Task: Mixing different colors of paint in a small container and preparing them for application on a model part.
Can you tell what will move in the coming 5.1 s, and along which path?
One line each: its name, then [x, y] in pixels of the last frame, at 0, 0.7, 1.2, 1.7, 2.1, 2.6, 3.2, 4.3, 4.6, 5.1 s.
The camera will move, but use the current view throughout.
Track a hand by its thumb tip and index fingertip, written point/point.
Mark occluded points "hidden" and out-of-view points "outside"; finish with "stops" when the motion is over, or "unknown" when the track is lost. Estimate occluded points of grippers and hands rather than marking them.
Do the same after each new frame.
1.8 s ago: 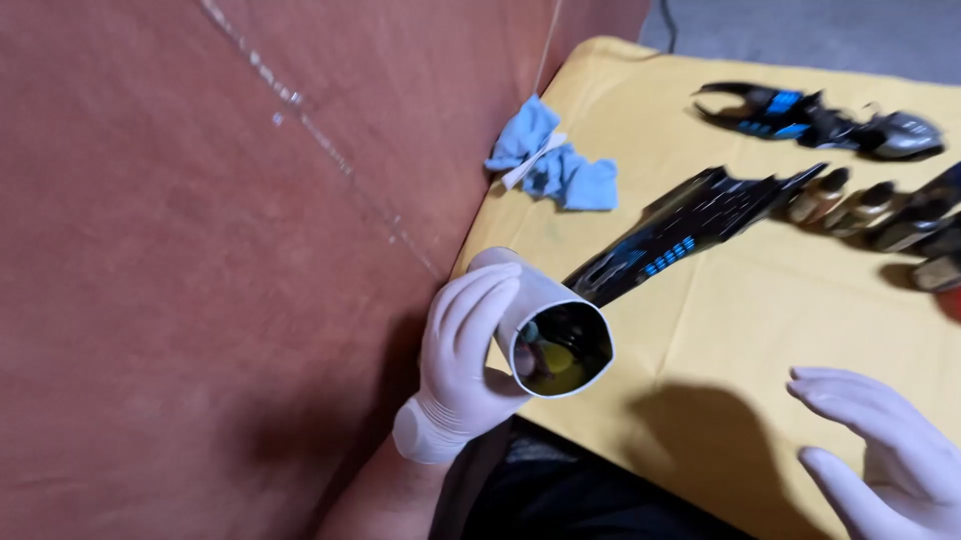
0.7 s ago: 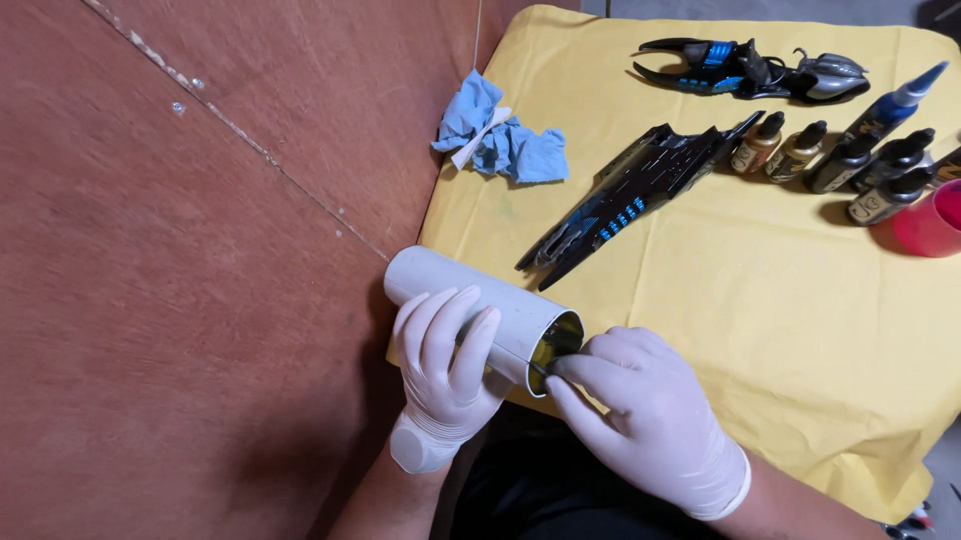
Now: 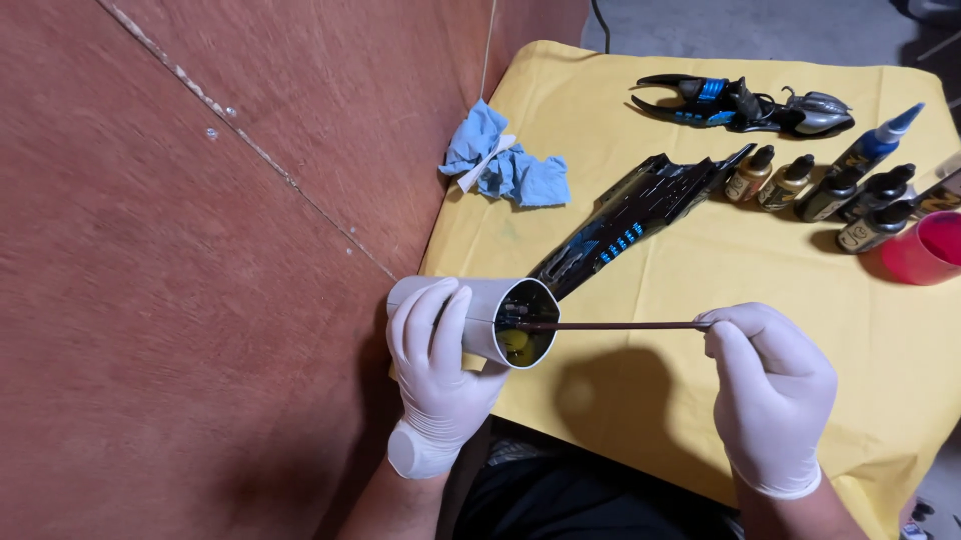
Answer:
white cylindrical brush tube: [473, 320] [463, 317] [474, 330] [481, 348] [463, 342] [479, 347] [487, 347] [501, 348] stops
long brown paintbrush: [613, 326] [591, 329] [616, 394] [510, 363] hidden hidden hidden hidden hidden hidden
left hand: [512, 324]/[463, 291] [497, 324]/[427, 287] [513, 340]/[436, 295] [521, 372]/[448, 311] [512, 362]/[451, 312] [512, 349]/[456, 314] [526, 354]/[480, 313] [526, 358]/[507, 315] [537, 360]/[508, 316] [540, 360]/[513, 319]
right hand: [723, 330]/[703, 334] [704, 349]/[688, 340] [729, 435]/[718, 416] [527, 389]/[530, 359] [547, 365]/[546, 335] [566, 371]/[563, 348] [571, 357]/[565, 356] [573, 324]/[580, 331] [569, 322]/[568, 327] [570, 319]/[576, 332]

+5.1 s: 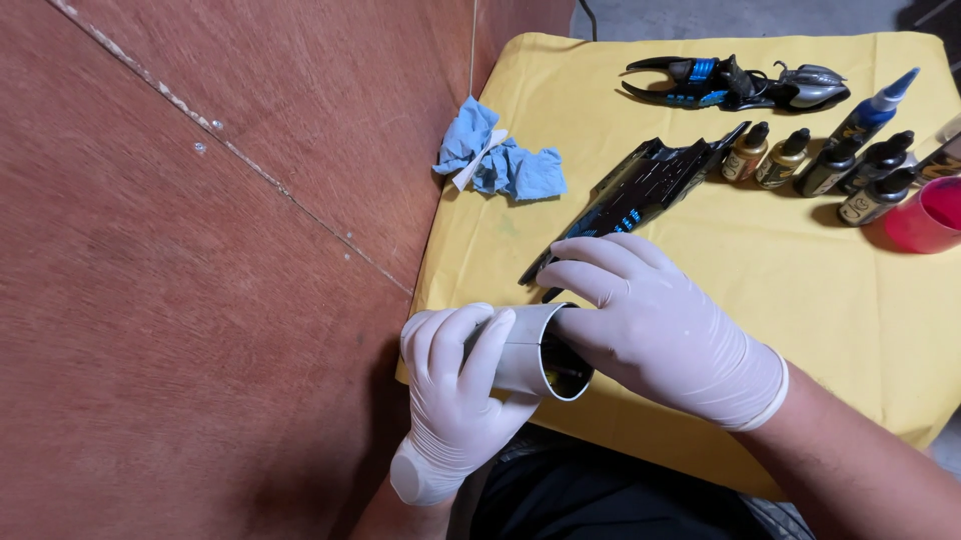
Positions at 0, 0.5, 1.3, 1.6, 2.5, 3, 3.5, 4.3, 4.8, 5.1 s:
white cylindrical brush tube: [503, 349] [521, 334] [517, 316] [537, 304] [502, 308] [509, 313] [507, 322] [527, 334] [534, 325] [537, 321]
black fine-tip paintbrush: hidden [593, 309] [770, 279] stops
left hand: [539, 355]/[508, 315] [545, 341]/[503, 301] [542, 309]/[499, 288] [530, 267]/[508, 273] [518, 312]/[474, 279] [538, 319]/[491, 286] [543, 325]/[500, 293] [566, 338]/[553, 312] [571, 331]/[527, 290] [562, 329]/[520, 286]
right hand: [565, 311]/[572, 324] [621, 305]/[623, 294] [906, 297]/[884, 280] [833, 353]/[818, 328] [678, 411]/[662, 371] [661, 422]/[643, 380] [660, 404]/[642, 367] [611, 335]/[625, 336] [648, 334]/[622, 317] [654, 308]/[644, 291]

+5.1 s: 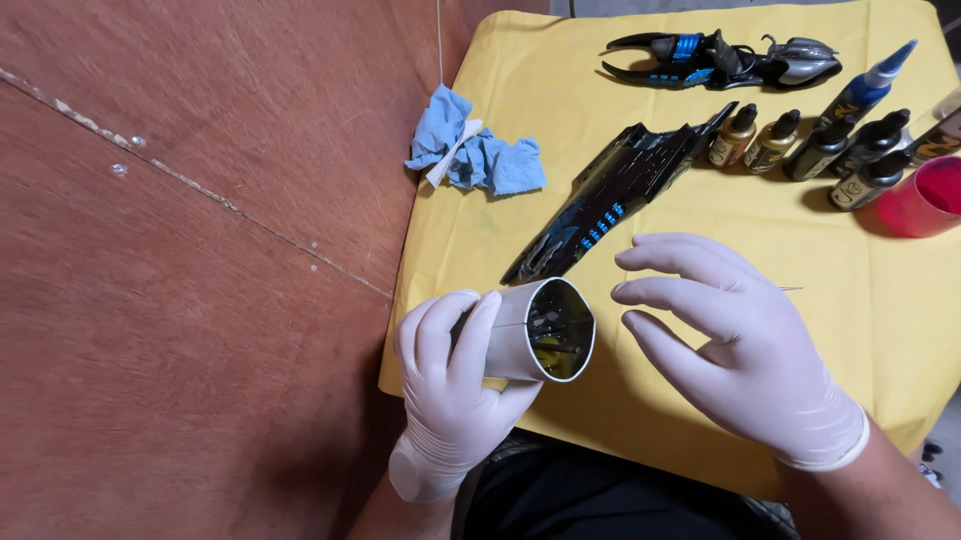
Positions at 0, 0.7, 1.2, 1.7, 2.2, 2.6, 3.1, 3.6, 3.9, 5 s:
white cylindrical brush tube: [510, 333] [513, 337] [509, 341] [505, 355] [502, 348] [511, 368] [515, 362] [499, 353] [508, 359] [510, 360]
black fine-tip paintbrush: hidden hidden hidden hidden hidden hidden hidden [720, 285] [698, 295] [655, 264]
left hand: [539, 339]/[490, 298] [537, 352]/[479, 299] [547, 364]/[472, 300] [534, 365]/[468, 307] [540, 369]/[467, 303] [551, 386]/[495, 315] [551, 389]/[499, 316] [528, 375]/[472, 308] [534, 372]/[482, 312] [531, 372]/[480, 310]
right hand: [632, 317]/[620, 300] [627, 313]/[619, 300] [629, 318]/[621, 303] [625, 324]/[617, 309] [620, 321]/[612, 309] [555, 340]/[567, 365] [561, 367]/[559, 345] [828, 256]/[826, 266] [846, 266]/[846, 264] [688, 263]/[683, 252]

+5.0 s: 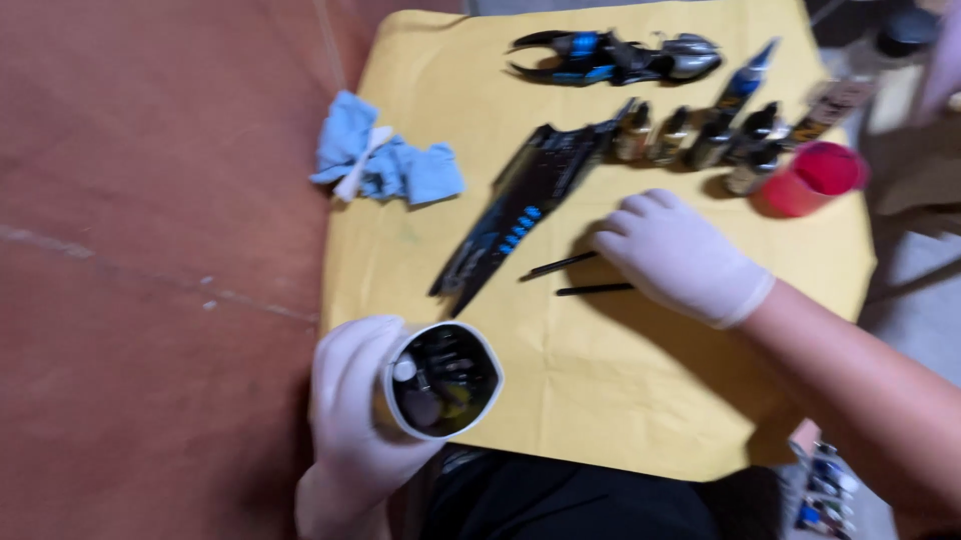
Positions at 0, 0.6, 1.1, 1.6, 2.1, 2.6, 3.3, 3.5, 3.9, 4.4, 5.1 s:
white cylindrical brush tube: [431, 381] [426, 376] [423, 364] [415, 355] [410, 351] [407, 347] [408, 347] [407, 330] [401, 50] [435, 43] [437, 45]
black fine-tip paintbrush: [578, 260] [621, 267] [634, 267] stops
left hand: [455, 391]/[394, 333] [448, 381]/[386, 330] [458, 358]/[384, 316] [442, 353]/[374, 314] [441, 345]/[366, 308] [438, 342]/[367, 305] [437, 338]/[370, 304] [435, 336]/[360, 287] [435, 79]/outside [461, 33]/outside [585, 324]/[599, 292]
right hand: [608, 256]/[602, 245] [651, 273]/[643, 257] [632, 450]/[616, 412] [624, 438]/[615, 412] [761, 414]/[747, 386] [744, 399]/[820, 363] [863, 412]/[939, 361] [863, 398]/[892, 334] [708, 358]/[681, 332] [689, 358]/[671, 328] [764, 328]/[766, 291]

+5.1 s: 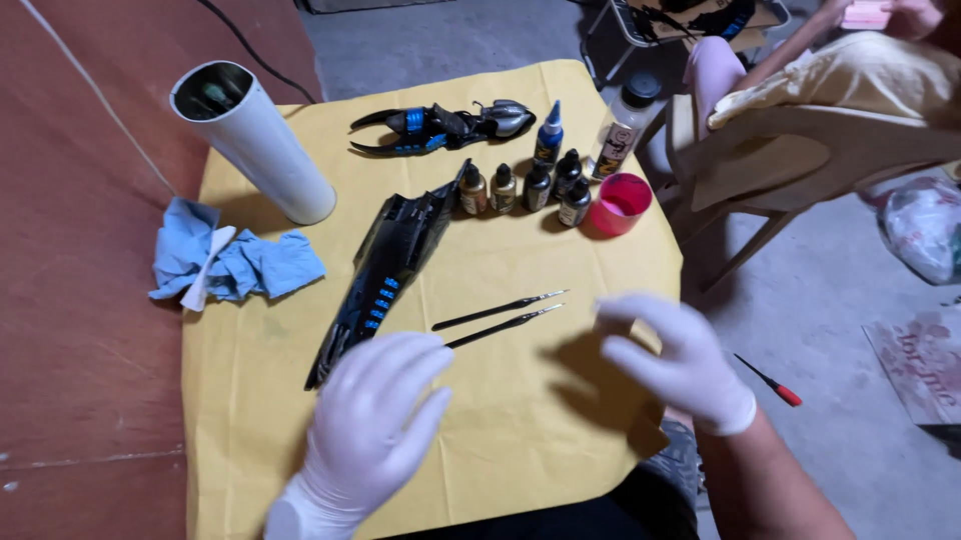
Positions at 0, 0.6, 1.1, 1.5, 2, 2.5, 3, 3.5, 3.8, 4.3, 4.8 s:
pink plastic cup: [617, 206] [633, 242] [619, 269] [615, 268] [606, 256] [593, 248] stops
clear plastic bottle: [622, 135] [622, 135] [622, 135] [622, 135] [622, 135] [622, 135] [678, 205] [567, 445] [541, 445] [550, 434] [534, 411]
black bottle cap: [641, 90] [641, 90] [641, 90] [641, 90] [641, 90] [641, 90] [735, 153] [611, 437] [588, 435] [596, 420] [615, 310]
left hand: [442, 389]/[447, 356] [606, 449]/[626, 412] [595, 412]/[622, 394] [629, 380]/[630, 402] [642, 367]/[647, 384] [624, 415]/[638, 398] [615, 358]/[582, 283] [592, 477]/[566, 392] [576, 479]/[562, 406] [584, 467]/[564, 396] [555, 450]/[540, 378]
right hand: [606, 345]/[600, 312] [623, 267]/[693, 192] [616, 301]/[675, 218] [609, 295]/[659, 221] [606, 285]/[642, 210] [647, 167]/[696, 111] [681, 219]/[693, 176] [607, 473]/[606, 399] [578, 462]/[574, 412] [600, 461]/[584, 393] [610, 332]/[622, 294]

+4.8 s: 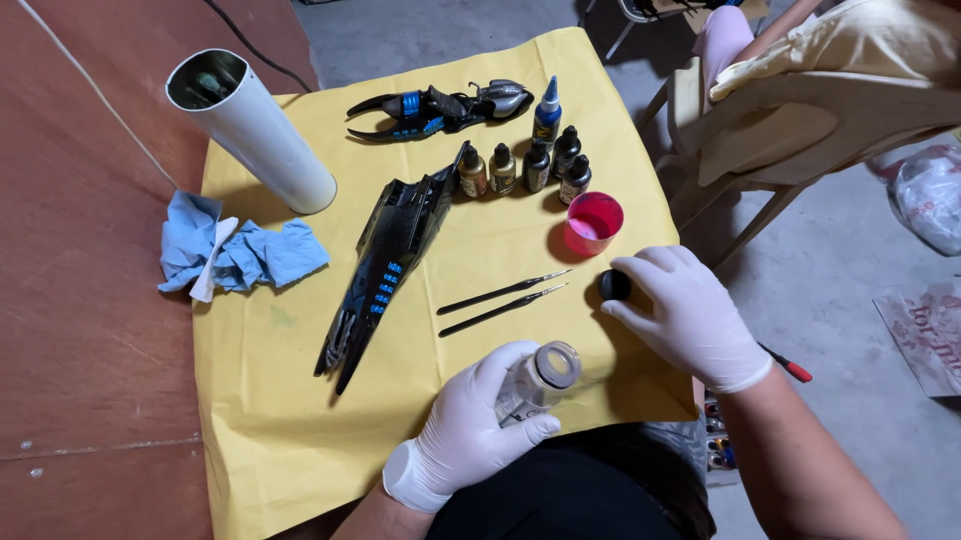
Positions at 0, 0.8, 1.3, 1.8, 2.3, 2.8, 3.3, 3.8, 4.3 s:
pink plastic cup: [592, 224] [597, 339] [594, 350] [599, 347] [600, 347] [603, 348] [626, 311] [612, 218] [632, 240]
clear plastic bottle: [533, 386] [496, 345] [514, 336] [520, 332] [523, 332] [524, 333] [524, 264] [529, 185] [532, 198]
left hand: [554, 422]/[538, 352] [514, 371]/[485, 311] [486, 353]/[508, 307] [484, 352]/[517, 301] [492, 342]/[521, 305] [483, 353]/[516, 300] [548, 290]/[519, 226] [550, 203]/[523, 161] [531, 284]/[520, 232]
right hand: [608, 307]/[619, 268] [578, 372]/[603, 292] [578, 386]/[600, 307] [579, 383]/[603, 304] [581, 383]/[603, 306] [582, 385]/[605, 306] [606, 351]/[639, 264] [590, 246]/[620, 186] [616, 271]/[644, 198]

